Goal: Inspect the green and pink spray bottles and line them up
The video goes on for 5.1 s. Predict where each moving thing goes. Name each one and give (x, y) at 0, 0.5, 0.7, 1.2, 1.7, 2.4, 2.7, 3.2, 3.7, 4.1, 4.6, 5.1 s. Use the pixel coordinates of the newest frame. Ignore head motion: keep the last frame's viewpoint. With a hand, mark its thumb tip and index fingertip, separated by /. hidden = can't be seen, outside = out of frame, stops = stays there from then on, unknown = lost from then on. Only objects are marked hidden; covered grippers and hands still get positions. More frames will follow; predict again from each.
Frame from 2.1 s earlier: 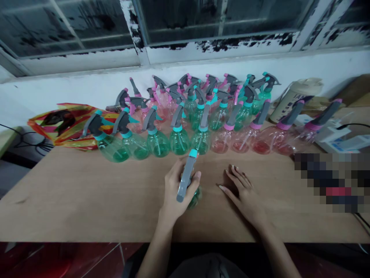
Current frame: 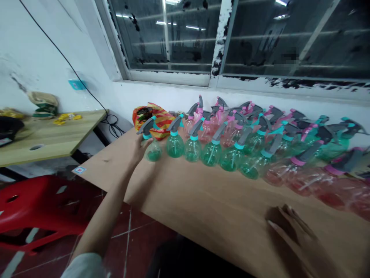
green spray bottle with grey trigger: (150, 143) (155, 136) (157, 133) stops
green spray bottle with grey trigger: (175, 139) (175, 139) (175, 139) (176, 139) (170, 146) (240, 202) (257, 210) (252, 210) (241, 200) stops
right hand: (276, 229)/(277, 213) (277, 230)/(278, 212) (278, 230)/(274, 213) (277, 231)/(274, 213) (275, 227)/(278, 209) stops

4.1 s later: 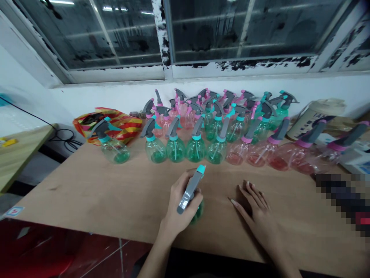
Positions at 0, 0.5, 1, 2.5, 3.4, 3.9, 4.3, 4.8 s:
green spray bottle with grey trigger: (193, 198) (194, 197) (194, 196) (195, 194) (195, 193) (197, 193) (197, 193) (200, 191)
left hand: (198, 191)/(203, 176) (199, 188)/(203, 173) (200, 183)/(203, 175) (200, 182)/(200, 168) (200, 184)/(204, 174) (203, 180)/(203, 166) (205, 179)/(206, 171) (212, 183)/(204, 163)

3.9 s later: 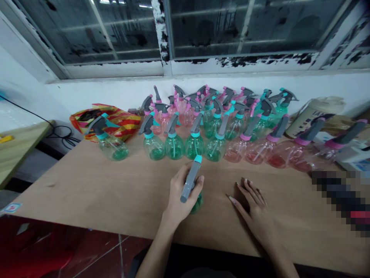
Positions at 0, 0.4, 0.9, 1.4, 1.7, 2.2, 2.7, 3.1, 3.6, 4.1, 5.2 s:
green spray bottle with grey trigger: (194, 189) (194, 189) (196, 187) (193, 189) (149, 182) (127, 149) (129, 141) stops
green spray bottle with grey trigger: (152, 140) (152, 140) (152, 140) (152, 140) (152, 140) (152, 140) (152, 140) (150, 143) (150, 148) (157, 175) (208, 199)
left hand: (201, 177)/(201, 163) (203, 175)/(203, 168) (210, 180)/(202, 160) (201, 191)/(189, 165) (153, 179)/(150, 169) (126, 144)/(125, 139) unknown

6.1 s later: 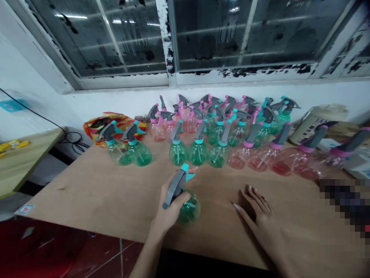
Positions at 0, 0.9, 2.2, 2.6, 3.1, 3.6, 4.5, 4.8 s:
green spray bottle with grey trigger: (185, 199) (190, 199) (192, 198) (192, 198) (193, 198) (194, 193) stops
left hand: (187, 193)/(194, 172) (197, 193)/(201, 173) (203, 188)/(201, 172) (201, 188)/(202, 172) (200, 183)/(203, 176) (198, 186)/(202, 172) (201, 187)/(206, 177) (201, 187)/(204, 184)

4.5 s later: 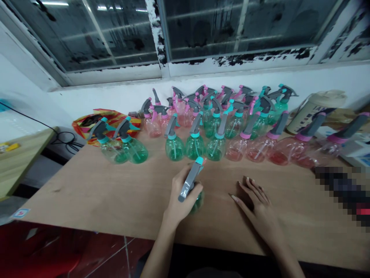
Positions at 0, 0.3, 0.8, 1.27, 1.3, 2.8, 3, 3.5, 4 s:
green spray bottle with grey trigger: (193, 189) (193, 189) (194, 189) (192, 188) (192, 188) (151, 145) stops
left hand: (198, 182)/(203, 172) (198, 182)/(201, 179) (205, 178)/(205, 175) (214, 194)/(199, 160) (214, 196)/(198, 159) (155, 144)/(146, 132) (151, 147)/(141, 133) (144, 186)/(147, 180) (150, 195)/(154, 190)
right hand: (236, 200)/(240, 184) (237, 200)/(240, 184) (237, 200)/(240, 183) (237, 201)/(239, 184) (236, 201)/(239, 184) (178, 158)/(182, 147) (169, 149)/(177, 139) stops

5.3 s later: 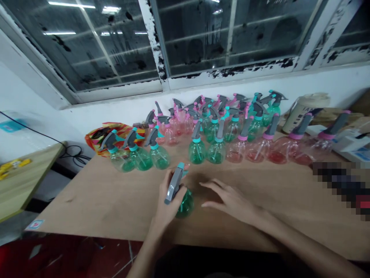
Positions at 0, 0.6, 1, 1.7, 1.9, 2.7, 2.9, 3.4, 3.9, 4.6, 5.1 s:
left hand: (184, 184)/(185, 169) (186, 180)/(187, 171) (185, 179)/(185, 180) (185, 185)/(188, 175) (186, 184)/(188, 172) unknown
right hand: (206, 204)/(202, 185) (247, 196)/(245, 178) stops

